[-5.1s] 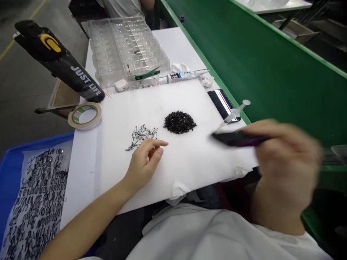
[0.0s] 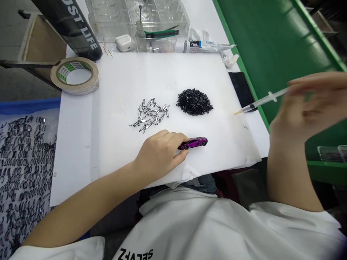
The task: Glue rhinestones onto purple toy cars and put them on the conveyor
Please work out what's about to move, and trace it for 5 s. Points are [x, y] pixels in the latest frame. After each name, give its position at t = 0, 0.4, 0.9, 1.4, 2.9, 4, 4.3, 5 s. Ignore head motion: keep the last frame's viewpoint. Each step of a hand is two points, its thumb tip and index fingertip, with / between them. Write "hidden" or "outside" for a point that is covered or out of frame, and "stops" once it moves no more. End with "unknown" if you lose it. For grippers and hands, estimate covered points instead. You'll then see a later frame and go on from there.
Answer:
white wiping tissue: [187, 176] [187, 176] [187, 176] [187, 176] [187, 176] [187, 176] [182, 183] [188, 193]
tiny black rhinestone piece: hidden [207, 113] [208, 122] [207, 123] [188, 146] hidden hidden hidden
clear black-edged leaf-shaped piece: hidden hidden hidden hidden hidden [166, 112] [167, 112] [198, 195]
left hand: [184, 149]/[186, 142] [184, 148]/[186, 142] [185, 149]/[186, 141] [184, 148]/[186, 141] [185, 147]/[185, 140] [190, 237]/[186, 218] [172, 184]/[166, 171] [194, 199]/[192, 196]
right hand: [279, 101]/[272, 86] [210, 112]/[208, 114] [212, 120]/[210, 121] [210, 121]/[208, 123] [194, 145]/[190, 146] [169, 117]/[167, 108] [169, 114]/[167, 109] [204, 194]/[201, 194]

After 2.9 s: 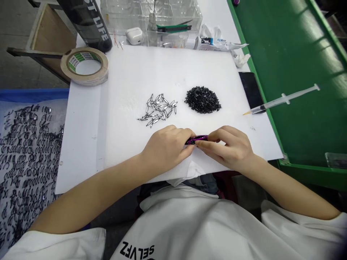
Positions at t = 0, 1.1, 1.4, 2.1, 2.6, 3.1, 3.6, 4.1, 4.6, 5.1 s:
purple toy car: [196, 139] [199, 147] [199, 147] [199, 147] [199, 147] [199, 147] [199, 148] [201, 142] [202, 142] [205, 142]
white wiping tissue: [192, 170] [192, 170] [183, 176] [189, 187] [191, 179] [195, 179] [189, 173] stops
clear black-edged leaf-shaped piece: hidden [174, 108] [175, 108] [202, 193] [200, 183] [238, 180] [217, 136] [204, 138] [208, 142] [208, 142]
left hand: [192, 144]/[192, 138] [193, 232]/[189, 214] [175, 181]/[169, 168] [198, 196]/[194, 194] [204, 194]/[199, 189] [196, 196]/[192, 201] [190, 153]/[196, 145] [199, 145]/[201, 138] [203, 143]/[209, 143] [194, 141]/[201, 144]
right hand: [201, 143]/[198, 143] [177, 113]/[175, 104] [177, 110]/[175, 105] [208, 192]/[205, 192] [204, 187]/[202, 189] [241, 178]/[240, 181] [227, 136]/[223, 138] [217, 141]/[213, 141] [215, 143]/[211, 143] [227, 142]/[219, 126]

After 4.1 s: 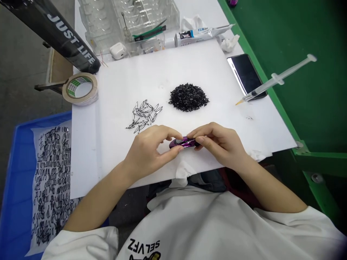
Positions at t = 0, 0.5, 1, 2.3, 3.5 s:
right hand: [198, 141]/[194, 140] [196, 143]/[192, 144] [205, 141]/[196, 125] [205, 148]/[195, 134] [191, 151]/[182, 133]

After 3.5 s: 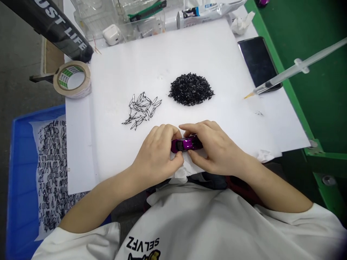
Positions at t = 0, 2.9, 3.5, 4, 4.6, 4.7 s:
purple toy car: [263, 2] [263, 2] [270, 34] [219, 144] [179, 149] [178, 148]
glue syringe: [299, 67] [299, 67] [299, 67] [292, 71] [286, 75] [285, 83]
left hand: [176, 150]/[178, 142] [172, 145]/[178, 150] [167, 147]/[177, 148] [160, 133]/[170, 133] [171, 153]/[179, 143] [171, 152]/[178, 144]
right hand: [191, 150]/[181, 130] outside [260, 4]/[266, 12] [217, 138]/[214, 130] [294, 67]/[284, 67] [298, 60]/[266, 84]

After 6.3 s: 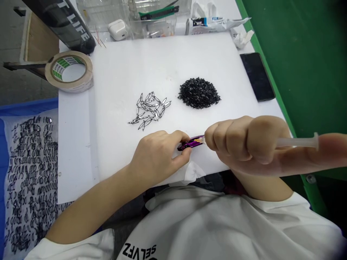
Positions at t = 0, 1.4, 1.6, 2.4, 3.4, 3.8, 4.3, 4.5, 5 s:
glue syringe: [258, 142] [260, 152] [310, 92] [264, 153] [288, 83] stops
tiny black rhinestone piece: hidden hidden hidden hidden hidden [221, 101] [215, 103] [217, 103] [217, 123]

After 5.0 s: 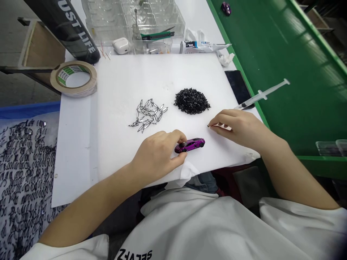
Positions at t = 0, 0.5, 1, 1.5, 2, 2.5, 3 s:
tiny black rhinestone piece: [208, 126] [207, 126] [186, 147] [185, 147] hidden hidden hidden
right hand: [213, 126]/[211, 127] [210, 125]/[210, 126] [189, 146]/[190, 145] [191, 146]/[187, 146] [200, 126]/[195, 127] [183, 92]/[174, 94] [169, 105]/[167, 107]

